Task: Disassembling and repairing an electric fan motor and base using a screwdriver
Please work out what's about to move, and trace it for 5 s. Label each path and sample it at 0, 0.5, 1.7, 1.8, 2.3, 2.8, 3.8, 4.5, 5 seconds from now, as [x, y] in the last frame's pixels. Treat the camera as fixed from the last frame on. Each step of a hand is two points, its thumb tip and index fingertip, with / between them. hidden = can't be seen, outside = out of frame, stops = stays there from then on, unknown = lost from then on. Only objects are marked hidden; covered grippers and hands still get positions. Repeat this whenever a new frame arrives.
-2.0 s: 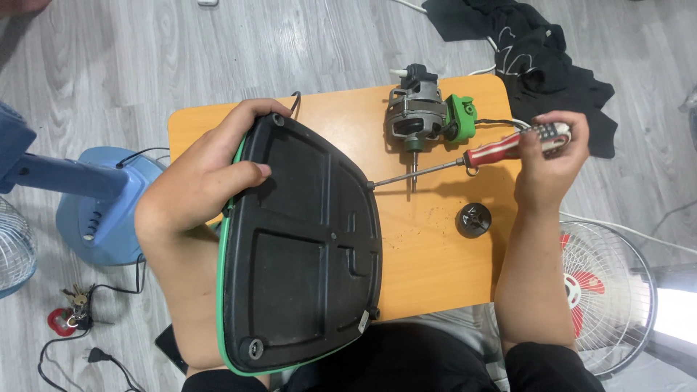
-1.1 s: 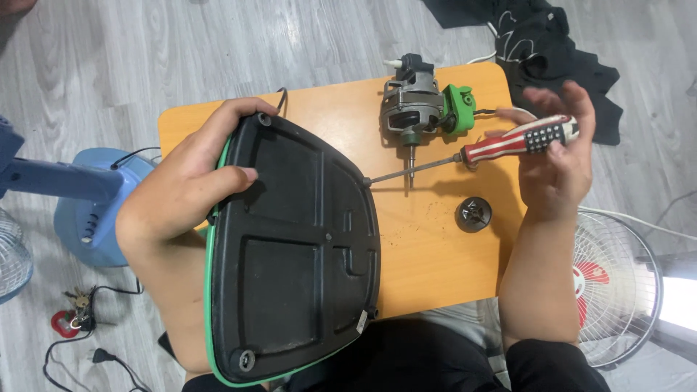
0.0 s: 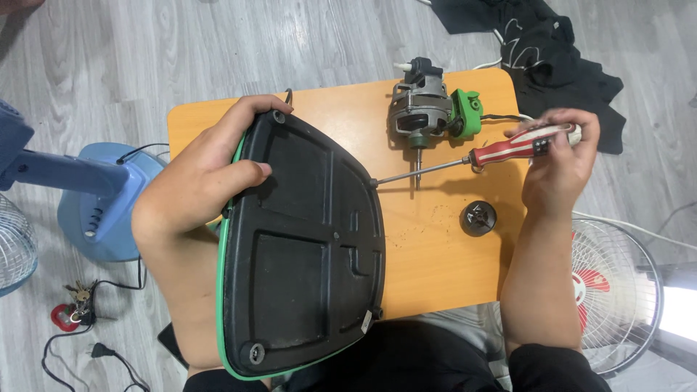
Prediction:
right hand: [554, 134]/[561, 119] [541, 127]/[551, 117] [536, 128]/[556, 114] [536, 129]/[557, 118] [537, 161]/[566, 117] [538, 163]/[574, 101] [527, 139]/[555, 122] [501, 155]/[556, 118] [529, 162]/[550, 123]

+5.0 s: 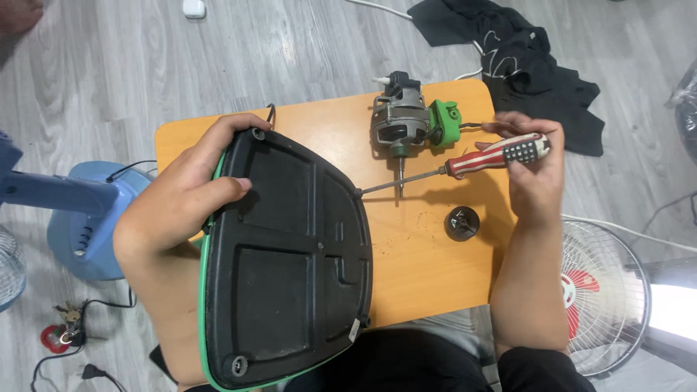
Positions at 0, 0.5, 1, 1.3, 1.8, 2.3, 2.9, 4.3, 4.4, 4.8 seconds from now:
right hand: [509, 164]/[527, 126] [502, 145]/[520, 143] [505, 165]/[529, 132] [500, 148]/[525, 137] [500, 158]/[534, 133] [505, 154]/[526, 119] [501, 138]/[521, 123] [507, 139]/[531, 127] [506, 137]/[528, 129] [504, 135]/[527, 135]

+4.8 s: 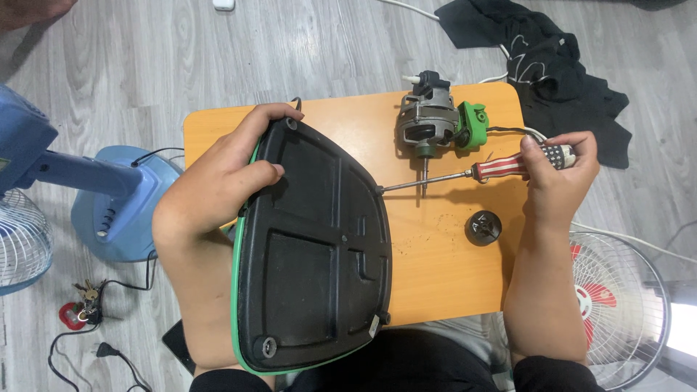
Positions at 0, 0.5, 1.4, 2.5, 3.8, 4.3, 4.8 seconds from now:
black and green fan base: [313, 245] [314, 246] [316, 243] [314, 243] [318, 260] stops
stars-and-stripes screwdriver: [485, 170] [486, 172] [486, 169] [488, 169] [549, 166] [514, 171] [497, 207]
left hand: [269, 177]/[295, 116] [269, 177]/[295, 116] [268, 170]/[298, 113] [267, 168]/[297, 112] [276, 215]/[307, 142] [290, 202]/[306, 158] [295, 190]/[316, 152]
right hand: [530, 141]/[554, 143] [534, 143]/[555, 146] [541, 161]/[570, 134] [539, 140]/[565, 120] [684, 155]/[673, 134] [535, 167]/[643, 167] [639, 299]/[613, 205]

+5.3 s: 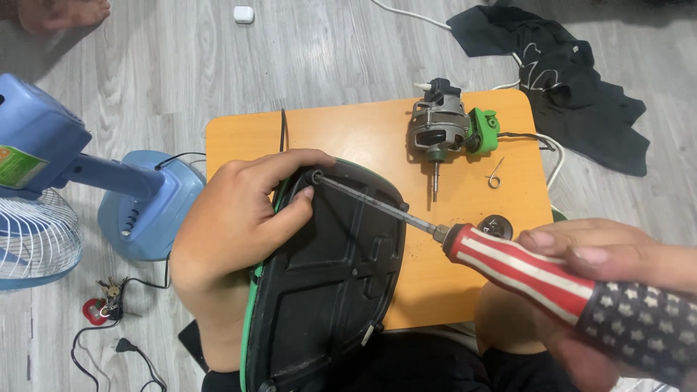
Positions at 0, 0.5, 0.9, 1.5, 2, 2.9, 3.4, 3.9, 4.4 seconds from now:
black and green fan base: [326, 274] [328, 275] [321, 233] stops
stars-and-stripes screwdriver: [490, 259] [490, 223] [532, 289] [484, 338] [482, 348] [472, 382] outside [480, 362] [554, 288]
left hand: [302, 198]/[325, 165] [299, 193]/[320, 157] [266, 142]/[272, 118] [261, 133]/[267, 113] [261, 133]/[268, 114] [261, 134]/[272, 114] [256, 135]/[281, 114] stops
right hand: outside/[598, 254] [593, 300]/[692, 232] [610, 279]/[663, 243] [617, 334]/[591, 285] [651, 354]/[586, 291] outside/[605, 352] outside [581, 355]/[543, 323] [630, 158]/[652, 117]

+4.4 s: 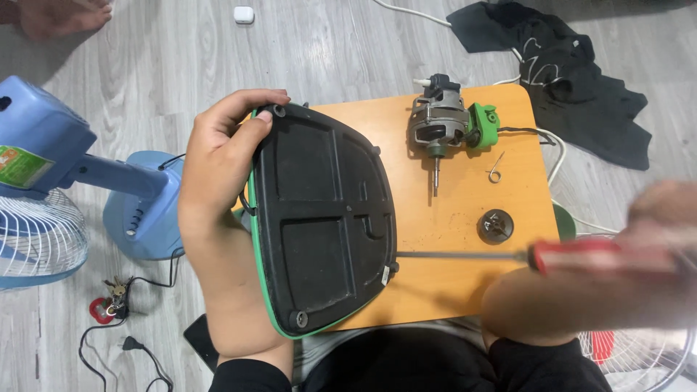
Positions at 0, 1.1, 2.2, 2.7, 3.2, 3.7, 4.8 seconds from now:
stars-and-stripes screwdriver: [547, 257] [421, 210] [411, 204] stops
left hand: [262, 122]/[284, 101] [263, 124]/[282, 102] [271, 121]/[288, 99] [272, 126]/[295, 106] [271, 128]/[299, 110] [267, 131]/[295, 111] [263, 124]/[283, 103]
right hand: [614, 131]/[633, 90] [396, 167]/[403, 152] [435, 331]/[433, 319] [412, 363]/[410, 352] [416, 337]/[414, 327] [408, 330]/[407, 322] [452, 347]/[439, 333]

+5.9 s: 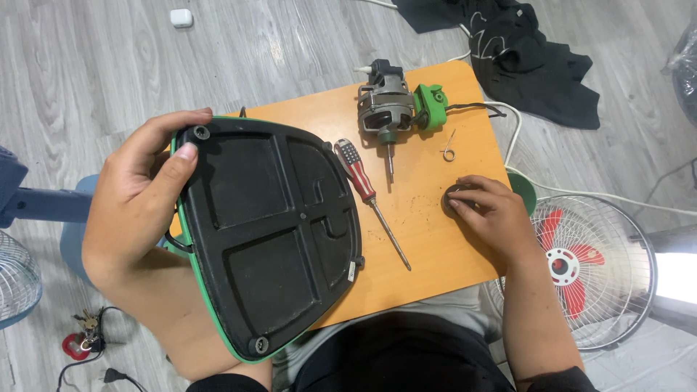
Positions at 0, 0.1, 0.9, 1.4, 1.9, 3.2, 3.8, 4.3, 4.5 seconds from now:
round black cap with screws: [454, 200] [454, 200] [450, 179] [424, 192] [415, 189] [421, 186] stops
right hand: [455, 207]/[452, 195] [456, 205]/[453, 195] [453, 184]/[446, 159] [424, 194]/[418, 174] [408, 204]/[403, 177] [445, 189]/[451, 180] [444, 182]/[443, 168] [464, 177]/[462, 166] [462, 177]/[459, 166]

